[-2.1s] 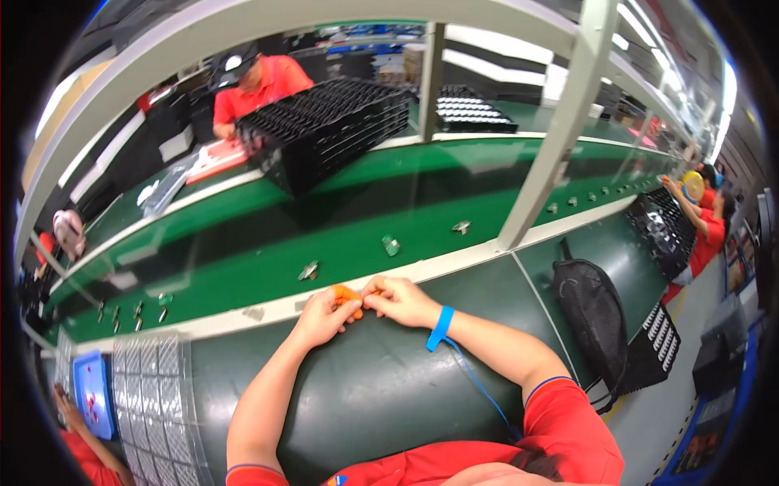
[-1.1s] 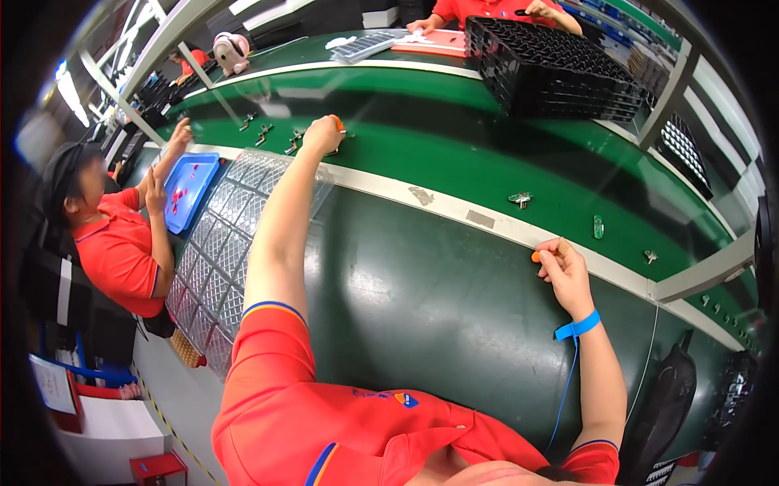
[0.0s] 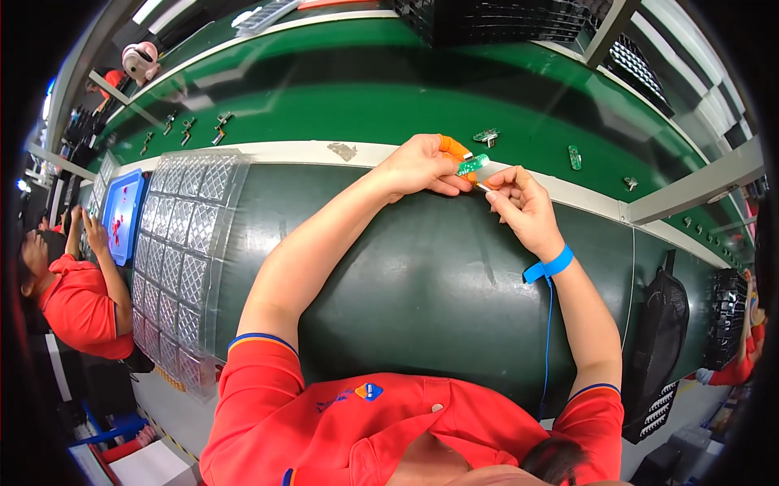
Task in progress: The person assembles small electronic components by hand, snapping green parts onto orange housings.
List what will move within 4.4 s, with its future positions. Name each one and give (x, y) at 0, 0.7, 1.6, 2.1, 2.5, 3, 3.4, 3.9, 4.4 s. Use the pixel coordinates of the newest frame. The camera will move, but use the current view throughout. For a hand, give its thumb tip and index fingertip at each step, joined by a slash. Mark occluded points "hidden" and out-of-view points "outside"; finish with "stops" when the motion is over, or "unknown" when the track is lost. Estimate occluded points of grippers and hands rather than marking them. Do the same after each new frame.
small green circuit board with flex cable: (473, 165) (466, 192) (477, 184) (431, 112) stops
small green circuit board with flex cable: (223, 125) (223, 125) (223, 125) (223, 125) (261, 112) (386, 94) (489, 143) (480, 179) (480, 181)
left hand: (460, 166)/(468, 156) (463, 189)/(469, 190) (476, 196)/(471, 184) (399, 123)/(408, 105) (252, 112)/(245, 108) (378, 103)/(374, 100) (469, 147)/(471, 145) (467, 174)/(470, 169) (475, 179)/(477, 179)

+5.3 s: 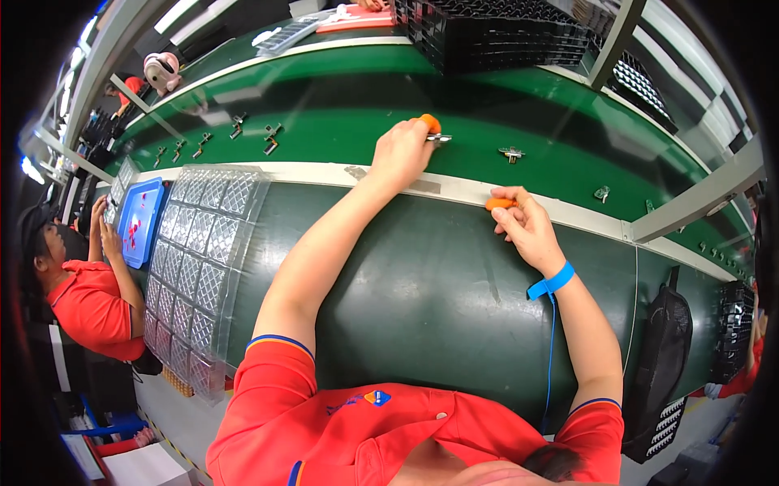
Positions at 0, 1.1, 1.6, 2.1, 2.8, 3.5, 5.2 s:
small green circuit board with flex cable: (438, 137) (601, 188) stops
small green circuit board with flex cable: (271, 137) (271, 137) (334, 138) (485, 155) (485, 190) (494, 201) (495, 165)
left hand: (431, 142)/(431, 130) (331, 112)/(335, 96) (328, 142)/(328, 132) (471, 155)/(477, 153) (470, 187)/(475, 182) (485, 210)/(484, 204) (494, 205)/(487, 205)
right hand: (498, 211)/(494, 196) (498, 212)/(490, 207) (498, 211)/(491, 207) (502, 207)/(496, 195) (504, 212)/(507, 205) (503, 214)/(504, 208) (502, 210)/(498, 212)

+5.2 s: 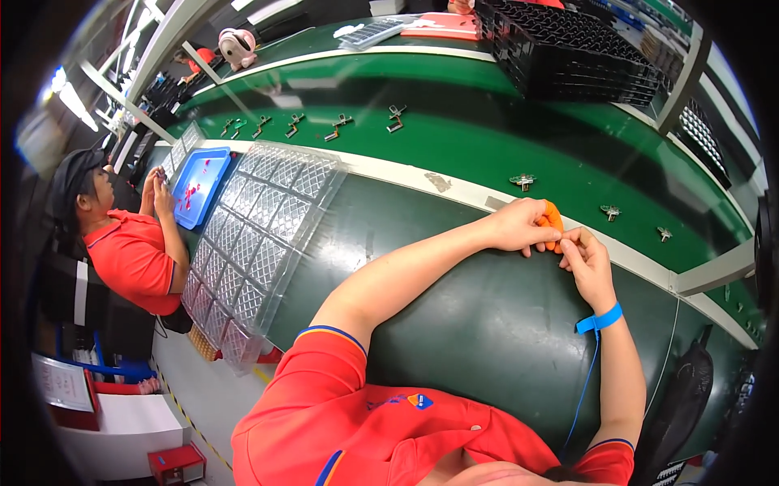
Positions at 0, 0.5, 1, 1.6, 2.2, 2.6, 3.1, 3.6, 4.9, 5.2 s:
small green circuit board with flex cable: (396, 118) (396, 118) (396, 118) (396, 118) (448, 119) (549, 155) (589, 204) (566, 229) (537, 171) (549, 177)
small green circuit board with flex cable: (337, 126) (337, 126) (337, 126) (337, 126) (337, 126) (337, 126) (337, 126) (337, 126) (337, 126) (419, 134)
left hand: (559, 236)/(552, 235) (561, 236)/(554, 235) (560, 236)/(553, 236) (560, 237)/(555, 235) (432, 123)/(427, 119) (514, 156)/(511, 151) (556, 206)/(554, 201) (546, 226)/(549, 221) (522, 170)/(525, 158) (472, 132)/(469, 114)

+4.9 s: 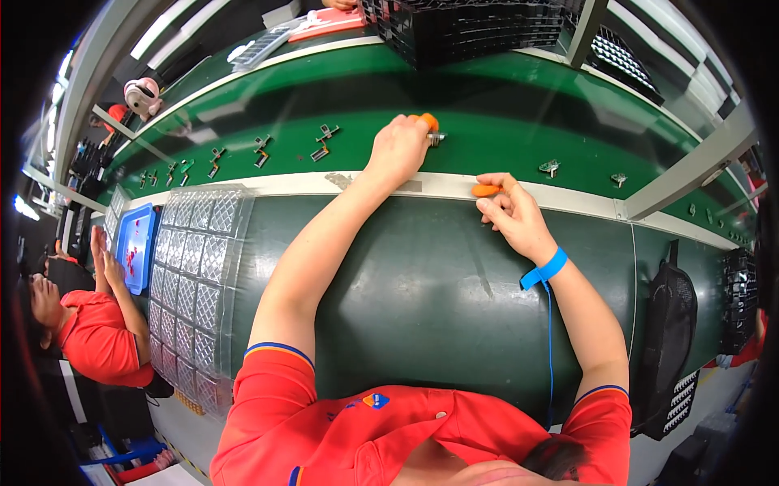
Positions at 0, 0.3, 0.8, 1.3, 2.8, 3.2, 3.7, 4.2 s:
small green circuit board with flex cable: (435, 137) (573, 160) stops
small green circuit board with flex cable: (325, 137) (349, 134) (402, 128) (481, 160) (474, 196) (476, 192) (481, 147) (481, 147)
small green circuit board with flex cable: (262, 151) (262, 151) (262, 151) (262, 151) (262, 151) (262, 151) (262, 151) (389, 132)
left hand: (429, 140)/(429, 126) (369, 117)/(362, 100) (396, 128)/(390, 122) (473, 159)/(477, 156) (477, 205)/(470, 194) (476, 206)/(470, 191) (386, 132)/(381, 114) (390, 135)/(384, 126)

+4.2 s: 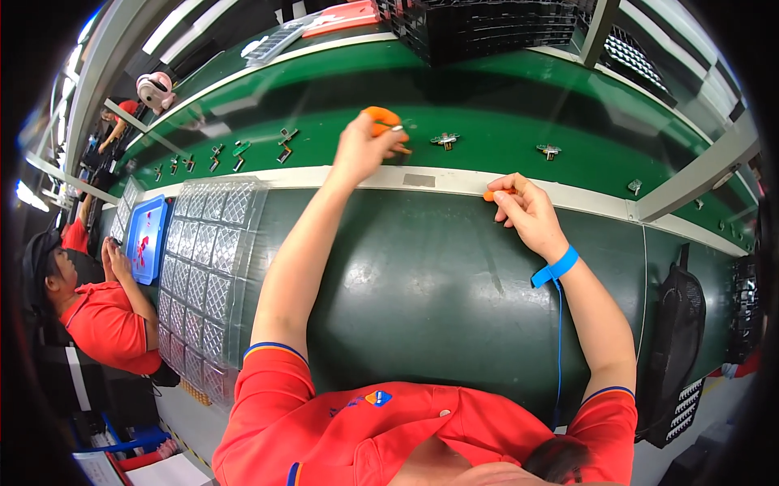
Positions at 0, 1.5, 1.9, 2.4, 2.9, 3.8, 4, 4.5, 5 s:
small green circuit board with flex cable: (399, 129) (477, 184) (485, 194) (419, 134) (459, 139) stops
small green circuit board with flex cable: (286, 142) (286, 142) (286, 142) (286, 142) (350, 132) (478, 159) (478, 179) (481, 195) (487, 194)
left hand: (400, 132)/(394, 124) (489, 194)/(489, 190) (487, 205)/(483, 195) (417, 140)/(416, 128) (347, 132)/(339, 126) (469, 163)/(475, 159) (467, 178)/(473, 173) (478, 194)/(486, 193) (484, 205)/(479, 192)

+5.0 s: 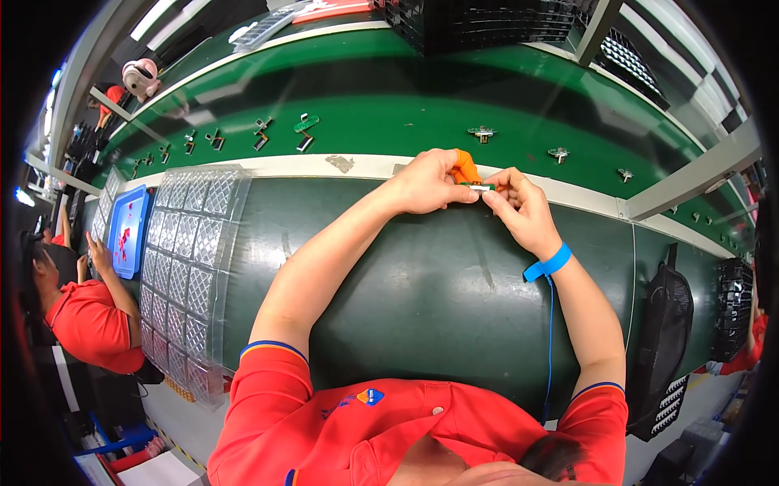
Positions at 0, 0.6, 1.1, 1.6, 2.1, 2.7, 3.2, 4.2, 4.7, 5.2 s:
small green circuit board with flex cable: (482, 187) (402, 124) (517, 143) stops
small green circuit board with flex cable: (306, 125) (306, 125) (350, 112) (490, 149) (473, 184) (483, 185) (448, 137) stops
small green circuit board with flex cable: (262, 131) (262, 131) (262, 131) (262, 131) (262, 131) (262, 131) (262, 131) (456, 134) (480, 153) (458, 177)
left hand: (475, 198)/(470, 184) (403, 133)/(404, 117) (343, 120)/(338, 113) (469, 156)/(469, 147) (464, 178)/(470, 173) (478, 190)/(470, 182) (444, 145)/(440, 131) (444, 142)/(443, 133) (466, 155)/(473, 148) (456, 175)/(464, 167)
right hand: (487, 199)/(491, 187) (491, 190)/(488, 178) (489, 189)/(481, 184) (488, 193)/(486, 180) (491, 192)/(494, 187) (490, 191)/(497, 177) (488, 185)/(490, 168) (492, 186)/(486, 178) (487, 194)/(485, 184) (483, 197)/(489, 191)

